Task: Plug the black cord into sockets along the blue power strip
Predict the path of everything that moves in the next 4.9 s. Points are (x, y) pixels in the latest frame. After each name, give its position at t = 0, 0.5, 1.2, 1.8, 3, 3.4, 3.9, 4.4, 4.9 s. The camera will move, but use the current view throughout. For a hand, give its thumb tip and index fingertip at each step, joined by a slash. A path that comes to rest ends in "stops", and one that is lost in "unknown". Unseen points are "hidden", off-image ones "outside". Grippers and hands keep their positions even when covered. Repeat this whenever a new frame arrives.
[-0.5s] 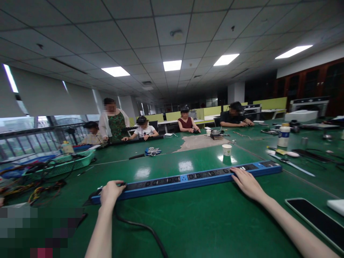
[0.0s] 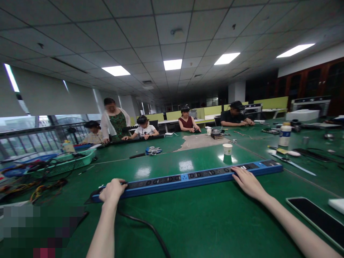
black power cord with plug: (123, 184) (121, 173) (129, 174) (130, 177) (132, 178) (131, 170) (138, 176) stops
left hand: (127, 184)/(124, 182) (126, 174)/(122, 170) (137, 175)/(135, 174) (136, 174)/(131, 176) (136, 178)/(133, 177) (136, 170)/(133, 169) (143, 176)/(140, 175) stops

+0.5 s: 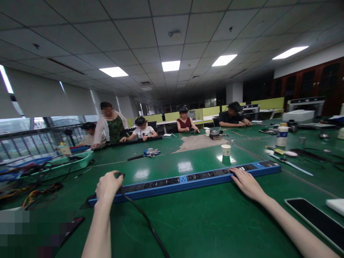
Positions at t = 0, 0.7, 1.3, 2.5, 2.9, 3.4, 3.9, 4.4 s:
black power cord with plug: (118, 176) (127, 177) (127, 180) (130, 182) (129, 174) (136, 179) stops
left hand: (123, 177)/(119, 174) (134, 178)/(133, 177) (133, 177)/(129, 179) (134, 181)/(131, 180) (133, 173)/(130, 172) (141, 179)/(138, 178) stops

